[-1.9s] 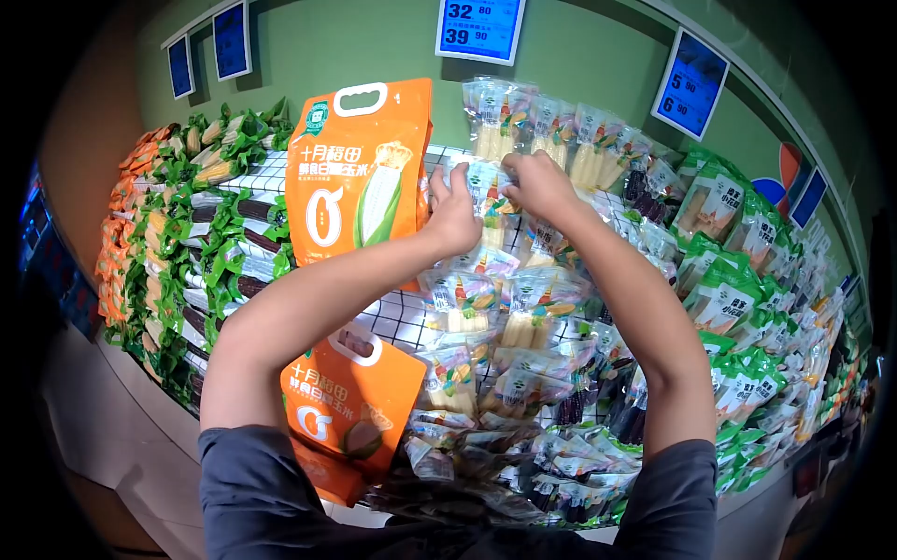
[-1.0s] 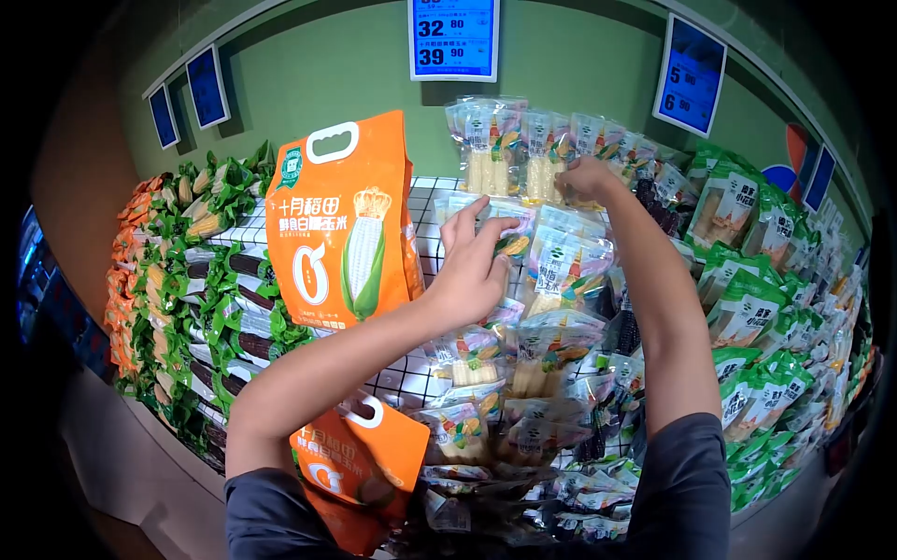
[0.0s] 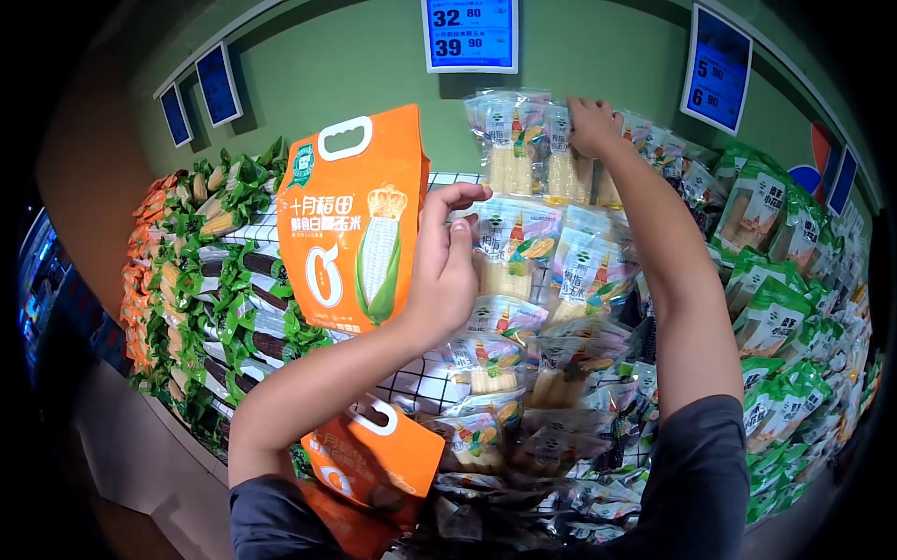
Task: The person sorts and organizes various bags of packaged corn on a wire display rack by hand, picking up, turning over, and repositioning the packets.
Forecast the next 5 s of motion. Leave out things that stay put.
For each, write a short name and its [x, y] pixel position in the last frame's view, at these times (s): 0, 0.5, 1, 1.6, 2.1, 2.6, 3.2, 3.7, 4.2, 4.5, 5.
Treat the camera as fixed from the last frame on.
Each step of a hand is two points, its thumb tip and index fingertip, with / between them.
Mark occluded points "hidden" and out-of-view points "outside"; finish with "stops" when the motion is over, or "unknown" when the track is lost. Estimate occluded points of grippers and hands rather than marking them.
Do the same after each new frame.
clear packet of pale yellow corn: [568, 157] [574, 156] [603, 63] [507, 197] [503, 245] [503, 261] [507, 262] [502, 259] [502, 259] [502, 259] hidden
left hand: [464, 219]/[478, 189] [460, 222]/[474, 205] [482, 184]/[481, 157] [479, 239]/[464, 204] [475, 275]/[459, 232] [479, 282]/[455, 240] [481, 310]/[463, 259] [450, 333]/[447, 282] [349, 484]/[364, 470] [154, 465]/[165, 446] [382, 559]/[384, 552]
right hand: [579, 132]/[572, 108] [592, 124]/[583, 109] [620, 20]/[623, 6] [512, 115]/[515, 98] [509, 194]/[511, 175] [509, 232]/[515, 215] [521, 233]/[522, 215] [527, 233]/[523, 189] outside/[646, 537] outside outside

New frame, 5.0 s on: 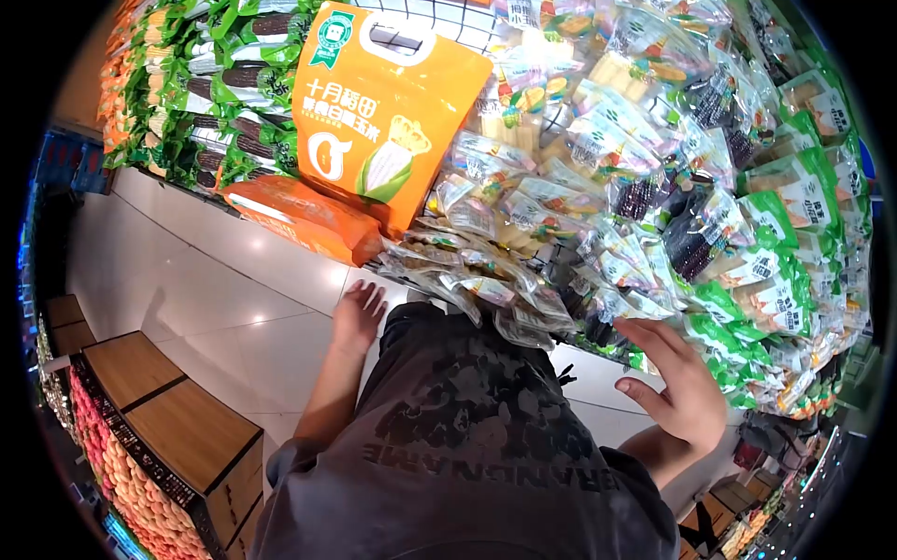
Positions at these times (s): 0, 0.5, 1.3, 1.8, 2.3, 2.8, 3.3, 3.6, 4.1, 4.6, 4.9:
clear packet of purple corn: hidden [592, 301] [592, 301] [592, 301] [615, 322] [626, 361] [645, 328] [641, 319] [651, 343] [659, 332] [659, 332]
clear packet of dark purple corn: hidden hidden hidden hidden hidden hidden hidden hidden [674, 276] [674, 276] [656, 257]
left hand: [359, 286]/[361, 279] [415, 278]/[420, 275] [410, 271]/[415, 274] [484, 317]/[486, 316] [603, 342]/[610, 339] [601, 305]/[620, 292] [612, 286]/[631, 271] [615, 282]/[637, 269] [606, 291]/[622, 280] [608, 279]/[642, 247] [602, 279]/[630, 244]
right hand: [617, 384]/[621, 324] [527, 362]/[569, 292] [525, 330]/[544, 290] [588, 360]/[603, 338] [636, 331]/[650, 315] [652, 383]/[653, 377] [665, 345]/[671, 331] [653, 331]/[668, 310] [658, 359]/[664, 350] [673, 331]/[684, 311] [663, 297]/[675, 278]

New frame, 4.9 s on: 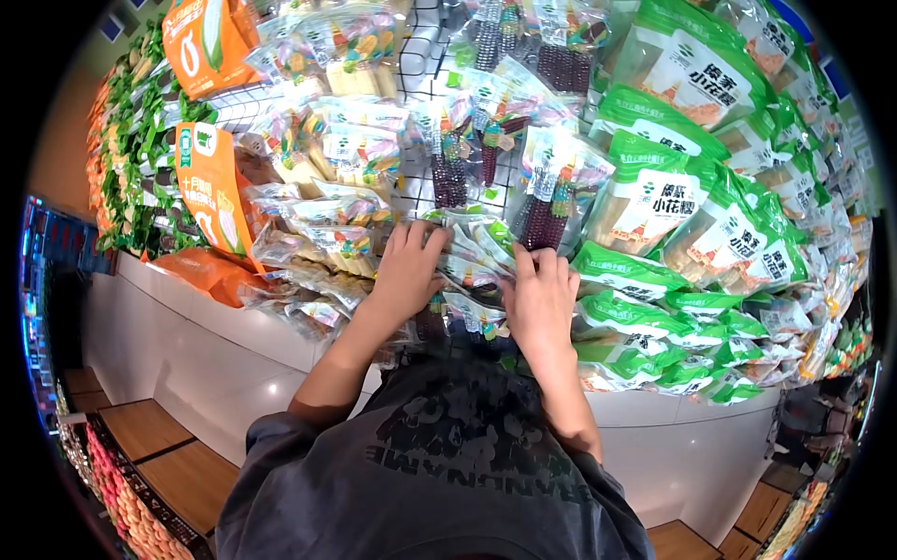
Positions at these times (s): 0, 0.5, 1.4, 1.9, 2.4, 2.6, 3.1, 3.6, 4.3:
clear packet of dark purple corn: [488, 238] [515, 212] [538, 217] [707, 358] [676, 336] [679, 331] [673, 325] [669, 310] [667, 312]
bunch of purple corn packets: [551, 193] [551, 193] [551, 193] [538, 206] [548, 200] [551, 203] [560, 205] [545, 169] [552, 189]
left hand: [436, 281]/[446, 234] [435, 296]/[448, 283] [440, 248]/[464, 229] [539, 228]/[515, 151] [554, 222]/[510, 154] [561, 220]/[523, 158] [579, 224]/[557, 175] [555, 178]/[534, 137] [563, 198]/[556, 165]
right hand: [510, 283]/[517, 255] [499, 306]/[500, 289] [534, 256]/[559, 226] [672, 359]/[703, 363] [642, 345]/[678, 346] [646, 340]/[684, 340] [642, 331]/[680, 334] [637, 323]/[676, 321] [635, 322]/[680, 317]

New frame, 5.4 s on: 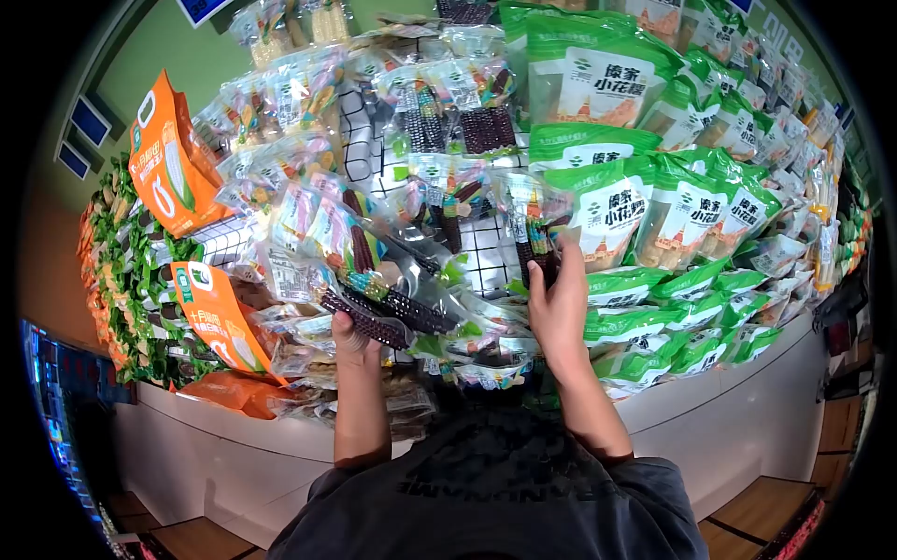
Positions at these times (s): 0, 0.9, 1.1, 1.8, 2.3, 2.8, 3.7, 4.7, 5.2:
clear packet of dark purple corn: [535, 238] [473, 355] [468, 371] [458, 328] [447, 315] stops
bunch of purple corn packets: [350, 287] [424, 397] [425, 392] [466, 383] [457, 382] stops
stack of purple corn packets: [448, 199] [448, 199] [448, 199] [448, 199] [448, 199] [444, 194] [438, 193] [413, 201] [413, 202]
left hand: [337, 316]/[368, 264] [401, 408]/[431, 355] [433, 406]/[428, 354] [478, 399]/[434, 336] [438, 387]/[413, 353] [394, 292]/[391, 266] [394, 201]/[394, 187] [387, 212]/[398, 198] [389, 199]/[401, 176]
right hand: [537, 262]/[556, 236] [494, 368]/[486, 330] [494, 355]/[478, 329] [511, 311]/[501, 297] [492, 208]/[497, 207] [479, 188]/[483, 185] [463, 186]/[489, 170] [430, 188]/[445, 165] [426, 176]/[437, 159]

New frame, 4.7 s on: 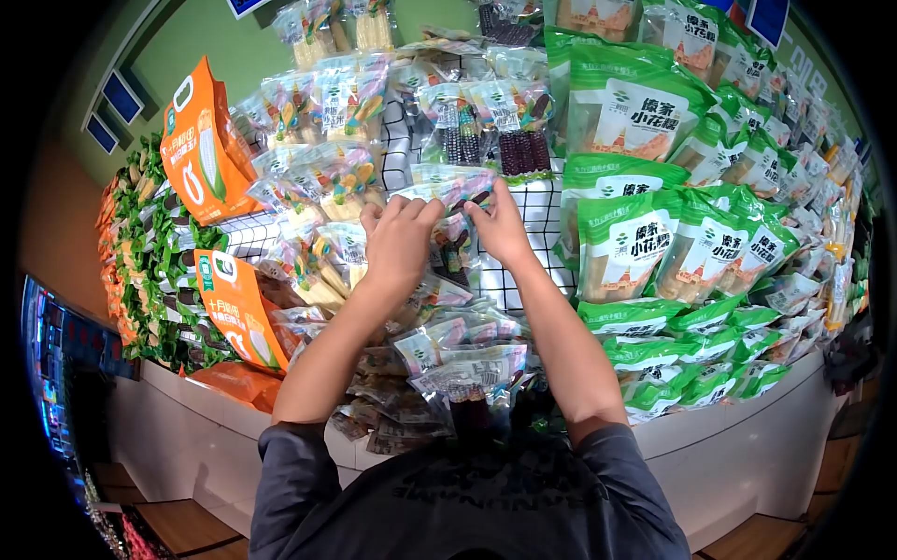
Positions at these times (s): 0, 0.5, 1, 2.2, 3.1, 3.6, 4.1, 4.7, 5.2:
left hand: [421, 224]/[433, 212] [424, 212]/[438, 191] [422, 211]/[444, 171] [315, 109]/[311, 107] [407, 192]/[417, 166] [440, 271]/[457, 228] [453, 285]/[472, 241] [437, 289]/[454, 266] [419, 291]/[428, 282]
right hand: [464, 205]/[480, 184] [462, 193]/[472, 177] [440, 233]/[487, 169] [448, 254]/[492, 189] [450, 265]/[495, 203] [464, 216]/[478, 208] [466, 199]/[464, 220] [448, 221]/[502, 178] [448, 234]/[517, 182]

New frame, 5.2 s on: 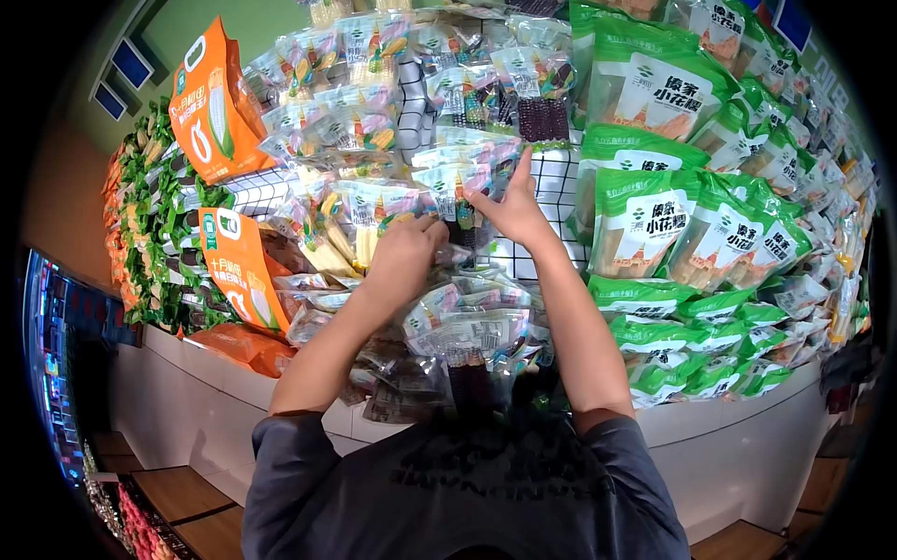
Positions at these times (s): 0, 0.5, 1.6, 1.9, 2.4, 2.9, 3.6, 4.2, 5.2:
stack of purple corn packets: [460, 185] [465, 191] [442, 164] stops
clear packet of pale yellow corn: [442, 256] [425, 258] [399, 245] [407, 216] [461, 199] [469, 208] [456, 210] [437, 200] [365, 248]
left hand: [427, 253]/[437, 243] [422, 225]/[425, 218] [397, 215]/[401, 203] [334, 192]/[331, 174] [390, 274]/[393, 255] [412, 260]/[418, 223] [363, 267]/[365, 259] [349, 284]/[347, 272] [311, 292]/[315, 280]
right hand: [461, 196]/[534, 150] [472, 200]/[516, 160] [432, 266]/[439, 204] [439, 230]/[447, 197] [482, 215]/[489, 207] [489, 224]/[501, 225] [478, 223]/[503, 235] [462, 216]/[466, 199] [405, 222]/[399, 191]

